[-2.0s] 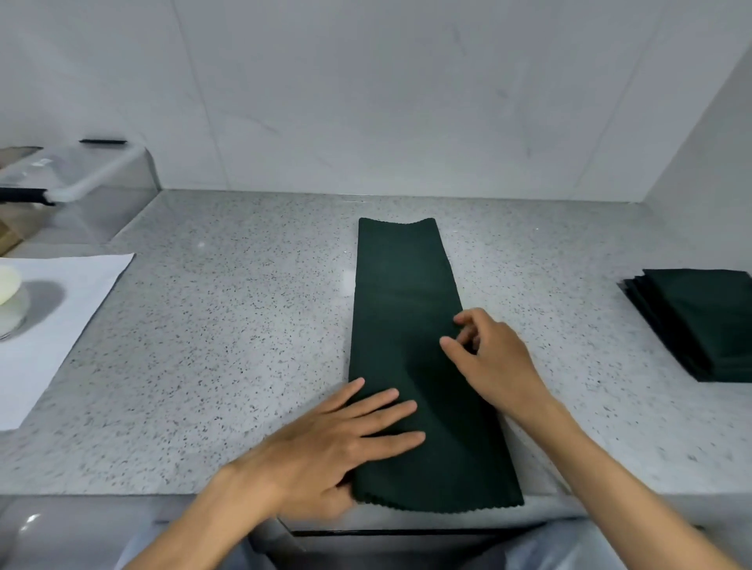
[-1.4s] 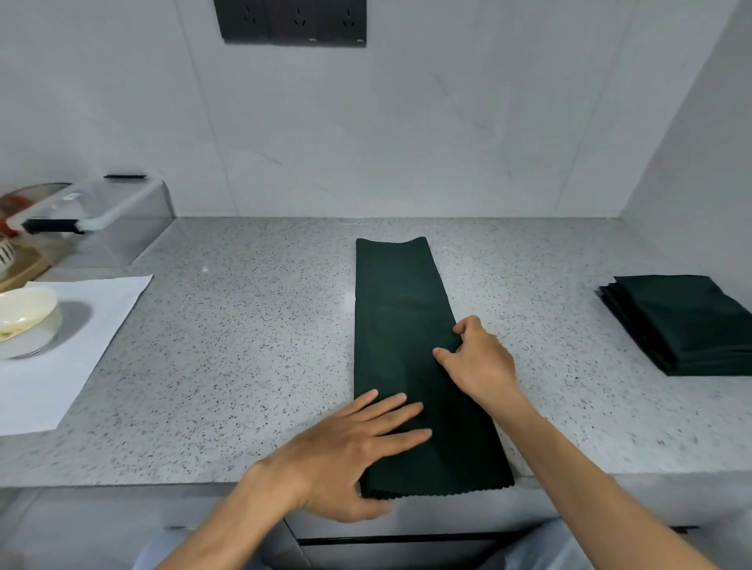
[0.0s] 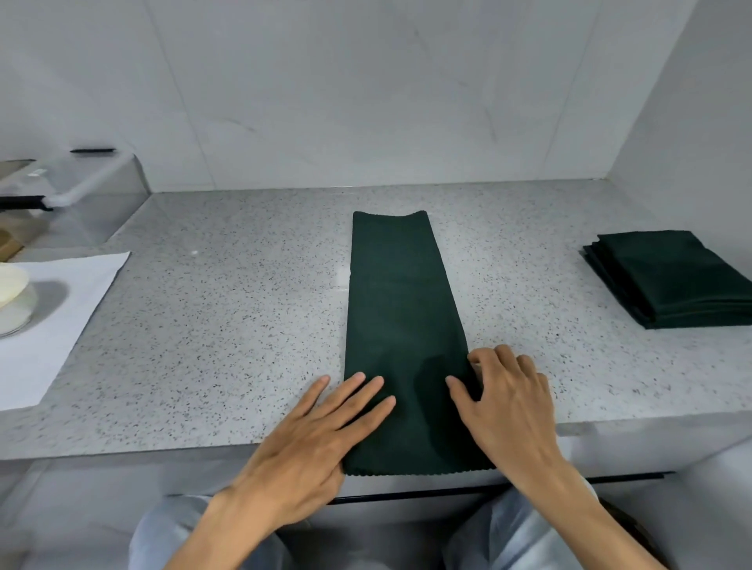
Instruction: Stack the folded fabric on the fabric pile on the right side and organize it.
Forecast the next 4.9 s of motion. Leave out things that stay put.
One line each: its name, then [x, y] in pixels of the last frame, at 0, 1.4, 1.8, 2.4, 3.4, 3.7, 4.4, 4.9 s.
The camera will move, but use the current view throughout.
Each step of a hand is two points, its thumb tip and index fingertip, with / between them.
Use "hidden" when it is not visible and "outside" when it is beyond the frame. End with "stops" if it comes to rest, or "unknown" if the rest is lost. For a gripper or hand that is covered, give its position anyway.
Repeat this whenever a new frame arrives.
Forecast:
dark green cloth: [403, 327] [402, 316] [402, 306] [400, 299] [404, 297] [402, 293] [394, 270] [401, 293]
left hand: [322, 447]/[387, 390] [385, 392]/[372, 394] [360, 333]/[345, 362] [354, 320]/[344, 329] [363, 296]/[370, 280] [359, 287]/[363, 281] [378, 309]/[366, 307] [386, 325]/[374, 291]
right hand: [451, 384]/[474, 372] [462, 353]/[486, 383] [451, 318]/[480, 344] [449, 306]/[465, 325] [435, 291]/[443, 291] [434, 284]/[445, 282] [398, 302]/[397, 286] [426, 317]/[436, 288]

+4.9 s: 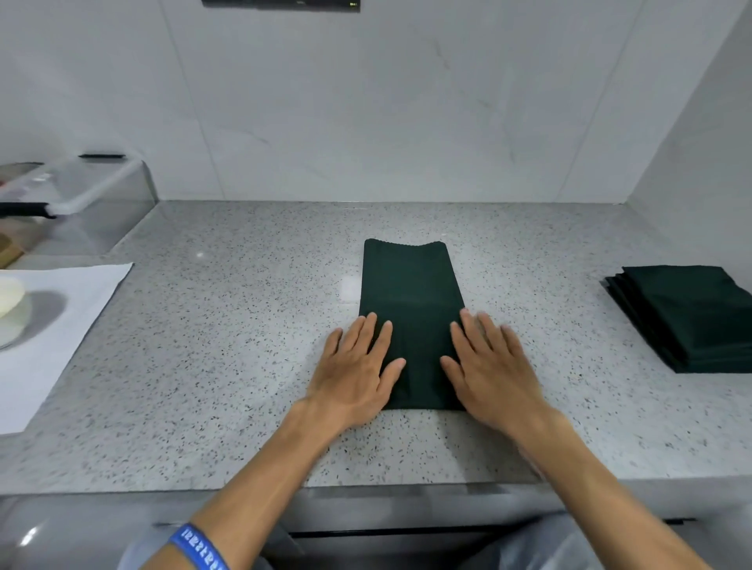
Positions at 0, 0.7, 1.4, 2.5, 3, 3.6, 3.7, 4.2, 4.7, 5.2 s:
dark green cloth: [415, 323] [414, 404] [415, 413] [408, 345] [399, 339] [407, 346] [406, 347] [396, 379] [401, 375] [415, 363]
left hand: [398, 358]/[385, 319] [366, 541]/[383, 423] [333, 409]/[361, 406] [357, 371]/[358, 371] [394, 324]/[391, 307] [399, 324]/[385, 295] [394, 321]/[383, 292] [348, 400]/[329, 376] [375, 404]/[381, 354] [368, 388]/[406, 311]
right hand: [442, 353]/[452, 318] [479, 541]/[453, 431] [486, 412]/[463, 403] [476, 348]/[471, 354] [410, 313]/[407, 300] [416, 324]/[432, 294] [417, 324]/[434, 295] [439, 339]/[458, 345] [452, 376]/[456, 384] [468, 311]/[456, 296]

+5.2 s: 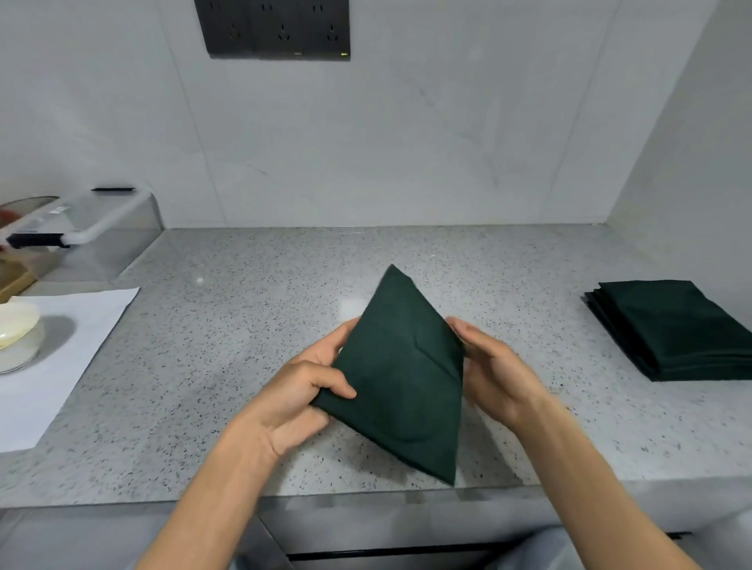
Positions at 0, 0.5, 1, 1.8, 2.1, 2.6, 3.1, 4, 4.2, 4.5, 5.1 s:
dark green cloth: [402, 374] [401, 374] [431, 356] [605, 335] [718, 283] [694, 311] [684, 312] [643, 305] [536, 301] [350, 305] [366, 307]
pile of folded dark green cloths: [669, 329] [669, 329] [669, 329] [669, 329] [669, 329] [669, 329] [669, 329] [612, 351] [514, 344] [353, 343] [376, 341]
left hand: [358, 397]/[392, 326] [352, 340]/[368, 313] [392, 370]/[371, 339] [549, 353]/[543, 326] [633, 271]/[654, 242] [647, 295]/[613, 261] [639, 314]/[623, 295] [613, 330]/[595, 313] [495, 335]/[487, 310] [317, 344]/[327, 320] [334, 318]/[328, 300]
right hand: [449, 324]/[441, 312] [440, 339]/[436, 353] [476, 343]/[482, 335] [662, 363]/[651, 323] outside [715, 351]/[708, 333] outside/[748, 332] [674, 336]/[679, 345] [563, 329]/[569, 337] [394, 332]/[399, 339] [409, 307]/[418, 316]

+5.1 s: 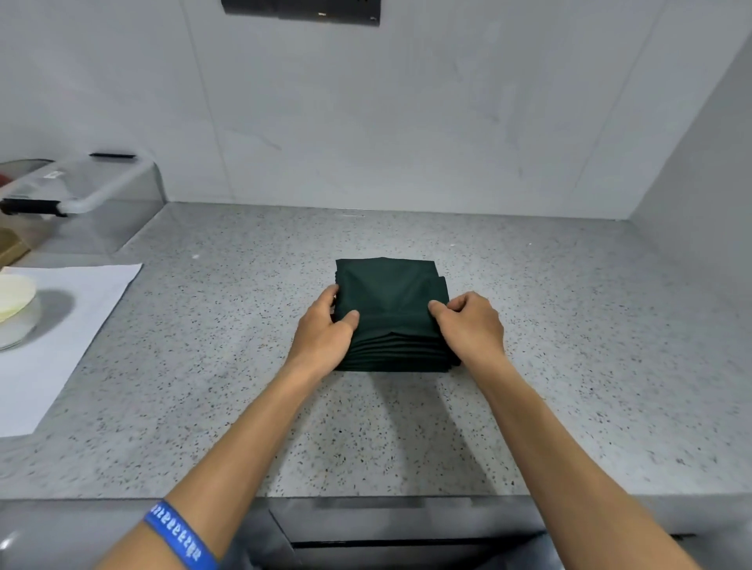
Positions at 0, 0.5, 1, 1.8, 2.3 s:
left hand: [356, 308]/[349, 287] [341, 279]/[334, 266] [361, 282]/[360, 247] [345, 276]/[368, 285] [368, 359]/[351, 305]
right hand: [435, 299]/[443, 310] [425, 289]/[438, 306] [436, 291]/[444, 270] [432, 275]/[411, 289] [422, 375]/[426, 311]

